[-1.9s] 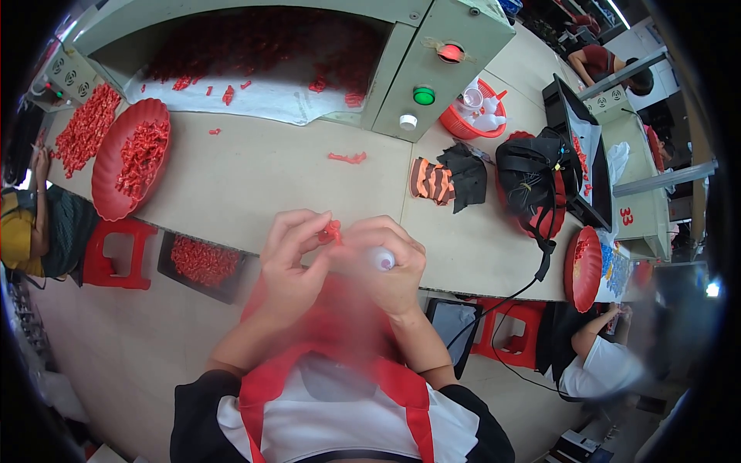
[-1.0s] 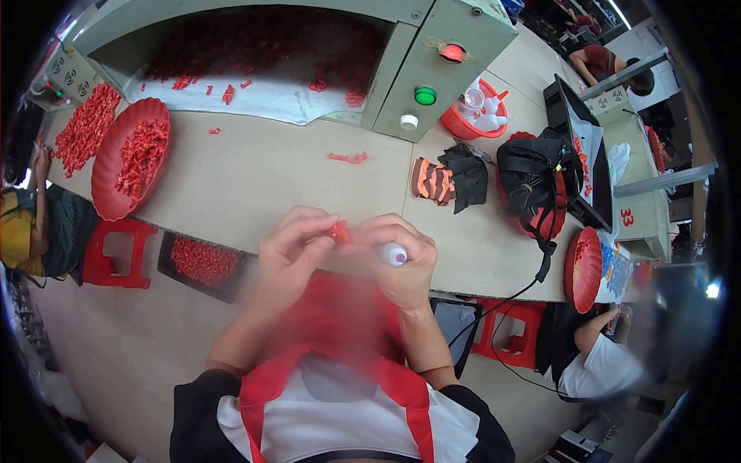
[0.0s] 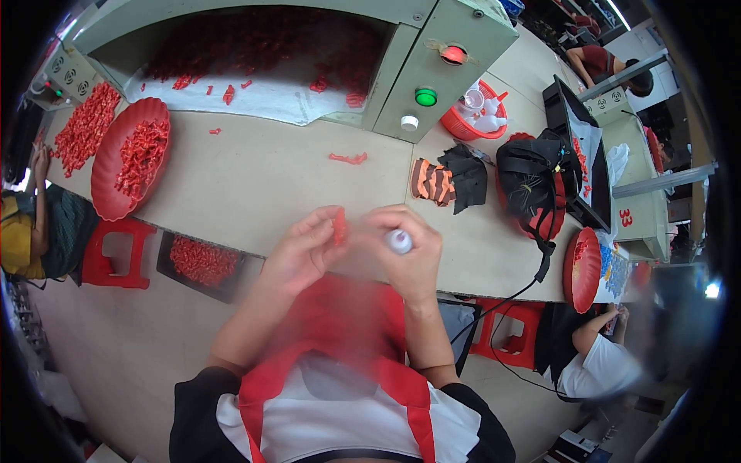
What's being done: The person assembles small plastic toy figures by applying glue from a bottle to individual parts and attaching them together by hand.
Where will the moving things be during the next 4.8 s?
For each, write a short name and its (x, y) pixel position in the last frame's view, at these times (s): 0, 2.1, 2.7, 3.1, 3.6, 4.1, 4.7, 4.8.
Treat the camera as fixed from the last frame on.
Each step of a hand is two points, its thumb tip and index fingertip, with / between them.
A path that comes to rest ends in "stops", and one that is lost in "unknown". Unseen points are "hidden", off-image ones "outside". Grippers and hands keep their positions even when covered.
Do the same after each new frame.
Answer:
white glue bottle with purple nozzle: (398, 241) (412, 200) (393, 238) (426, 232) (413, 247) (412, 246) (417, 243) (414, 274)
red toy figure: (339, 227) (337, 229) (341, 218) (337, 218) (348, 235) (347, 245) (339, 216) (335, 216)
orange and black striped cloth: (433, 182) (405, 185) (365, 207) (388, 213) (431, 189) stops
left hand: (325, 225)/(338, 211) (323, 227)/(345, 211) (336, 229)/(344, 211) (331, 227)/(332, 206) (343, 246)/(347, 224) (336, 252)/(347, 235) (339, 235)/(341, 205) (337, 237)/(336, 205)
right hand: (361, 232)/(374, 222) (407, 198)/(417, 192) (365, 236)/(367, 224) (394, 226)/(396, 220) (371, 245)/(369, 231) (368, 253)/(368, 243) (406, 257)/(424, 227) (398, 271)/(420, 242)

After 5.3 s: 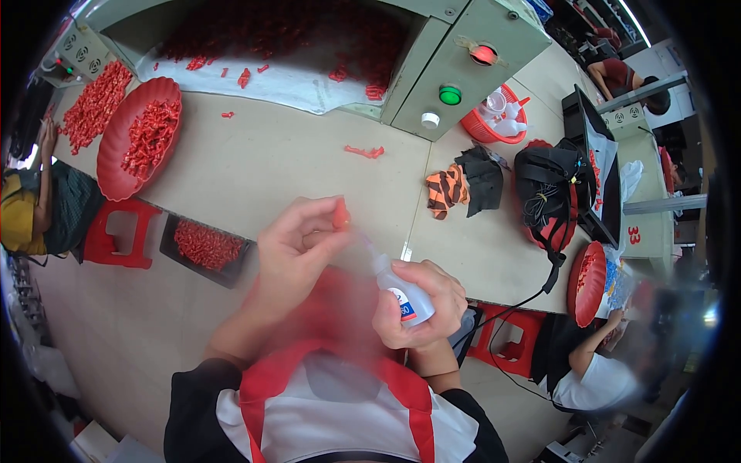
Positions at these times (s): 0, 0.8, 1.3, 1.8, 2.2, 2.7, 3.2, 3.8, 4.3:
white glue bottle with purple nozzle: (403, 295) (403, 296) (403, 294) (402, 296) (398, 285) (275, 122) (287, 161) (383, 243) (410, 238)
red toy figure: (340, 215) (339, 217) (339, 217) (338, 217) (335, 212) (228, 196) (227, 192) (321, 217) (350, 222)
small red toy limb: (227, 115) (227, 115) (227, 115) (227, 115) (227, 115) (227, 115) (235, 170) hidden hidden
left hand: (345, 238)/(339, 203) (343, 239)/(338, 204) (343, 240)/(339, 206) (341, 240)/(337, 206) (338, 233)/(332, 198) (237, 210)/(226, 188) (235, 207)/(226, 184) (318, 229)/(323, 203) (346, 232)/(356, 207)
right hand: (384, 289)/(396, 266) (384, 290)/(396, 264) (381, 288)/(394, 263) (381, 290)/(394, 265) (380, 279)/(391, 252) (262, 135)/(262, 125) (256, 170)/(253, 164) (341, 237)/(350, 227) (367, 237)/(374, 229)

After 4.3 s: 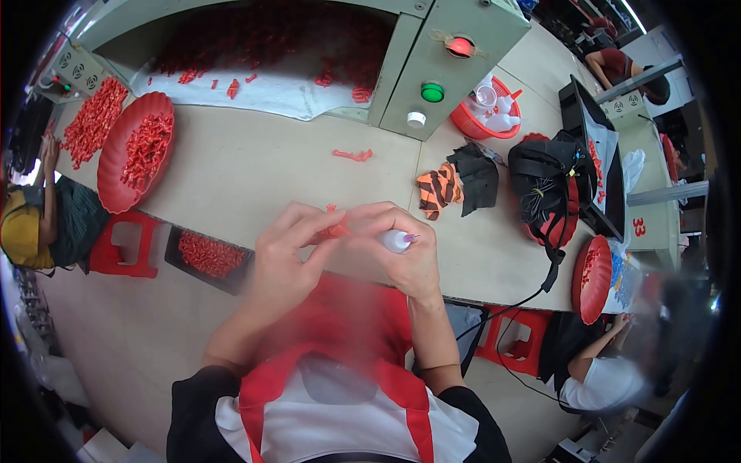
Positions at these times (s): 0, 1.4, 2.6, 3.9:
white glue bottle with purple nozzle: (396, 241) (395, 228) (393, 236) (375, 251)
left hand: (332, 237)/(341, 212) (339, 238)/(350, 212) (336, 240)/(347, 214) (306, 235)/(340, 230)
right hand: (353, 241)/(360, 233) (355, 239)/(359, 212) (352, 245)/(364, 214) (352, 262)/(375, 228)

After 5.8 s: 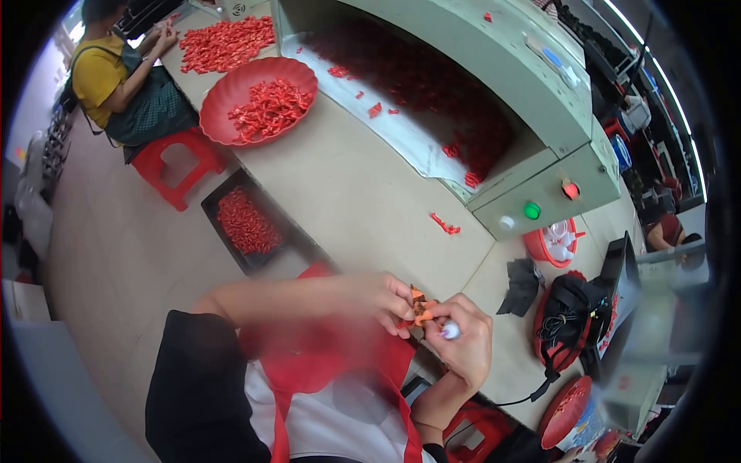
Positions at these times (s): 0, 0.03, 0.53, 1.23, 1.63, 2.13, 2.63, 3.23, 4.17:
white glue bottle with purple nozzle: (449, 330) (459, 327) (497, 303) (478, 313) (479, 318) (462, 306) (458, 286) (461, 313) (465, 328)
orange and black striped cloth: (421, 308) (428, 306) (506, 269) stops
left hand: (411, 310)/(423, 311) (408, 305)/(419, 305) (273, 117)/(272, 102) (414, 81)/(411, 77) (417, 78)/(415, 73) (380, 96)/(383, 99) (352, 46)/(345, 36) (366, 81)/(373, 80) (409, 119)/(408, 122)
right hand: (434, 318)/(436, 307) (448, 311)/(452, 301) (491, 288)/(500, 284) (468, 294)/(477, 287) (467, 297)/(477, 289) (449, 290)/(458, 282) (444, 273)/(451, 265) (448, 294)/(456, 286) (453, 308)/(463, 302)

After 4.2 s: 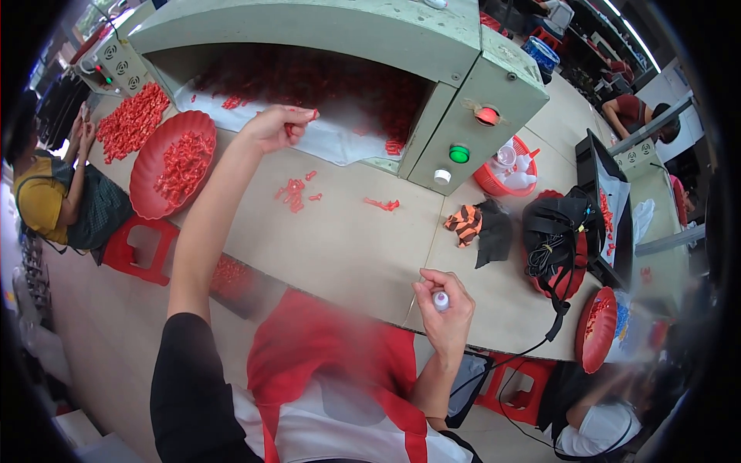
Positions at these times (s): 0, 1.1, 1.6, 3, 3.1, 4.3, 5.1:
white glue bottle with purple nozzle: (440, 300) (436, 299) (429, 298) (411, 338) (411, 338) (415, 340) (420, 330)
left hand: (307, 119)/(309, 121) (354, 125)/(351, 129) (355, 270)/(369, 247) (350, 277)/(363, 253) stops
right hand: (419, 284)/(427, 274) (418, 286)/(426, 272) (414, 305)/(433, 280) (390, 334)/(405, 312) (391, 334)/(405, 312) (395, 335)/(409, 315) (404, 324)/(417, 305)

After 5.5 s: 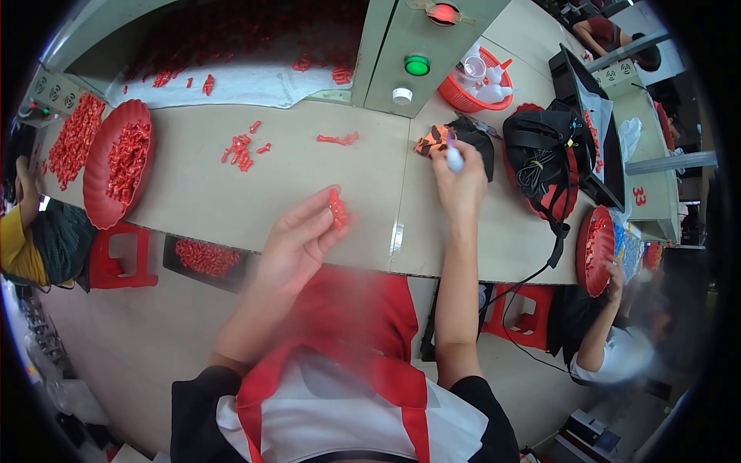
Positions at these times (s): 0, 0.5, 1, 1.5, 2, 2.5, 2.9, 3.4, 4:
white glue bottle with purple nozzle: (454, 159) (387, 203) (343, 139) (356, 159) (399, 196) (412, 225) (403, 240) (396, 262) (407, 251)
orange and black striped cloth: (434, 140) (362, 173) (435, 141) stops
red toy figure: (338, 211) (325, 216) (280, 211) (298, 204) (324, 210) (341, 216) (342, 218) (340, 223) (344, 233)
small red toy limb: (340, 141) (340, 141) hidden hidden hidden (355, 220) hidden hidden hidden
left hand: (323, 212)/(333, 189) (310, 216)/(318, 193) (269, 216)/(279, 192) (284, 209)/(295, 187) (310, 213)/(323, 191) (328, 218)/(340, 195) (333, 226)/(340, 200) (332, 233)/(341, 211) (330, 235)/(341, 215)
right hand: (443, 157)/(453, 147) (366, 200)/(369, 189) (346, 145)/(348, 135) (348, 161)/(355, 154) (378, 192)/(371, 188) (372, 229)/(371, 217) (362, 233)/(366, 225) (364, 240)/(365, 232) (368, 243)/(372, 234)

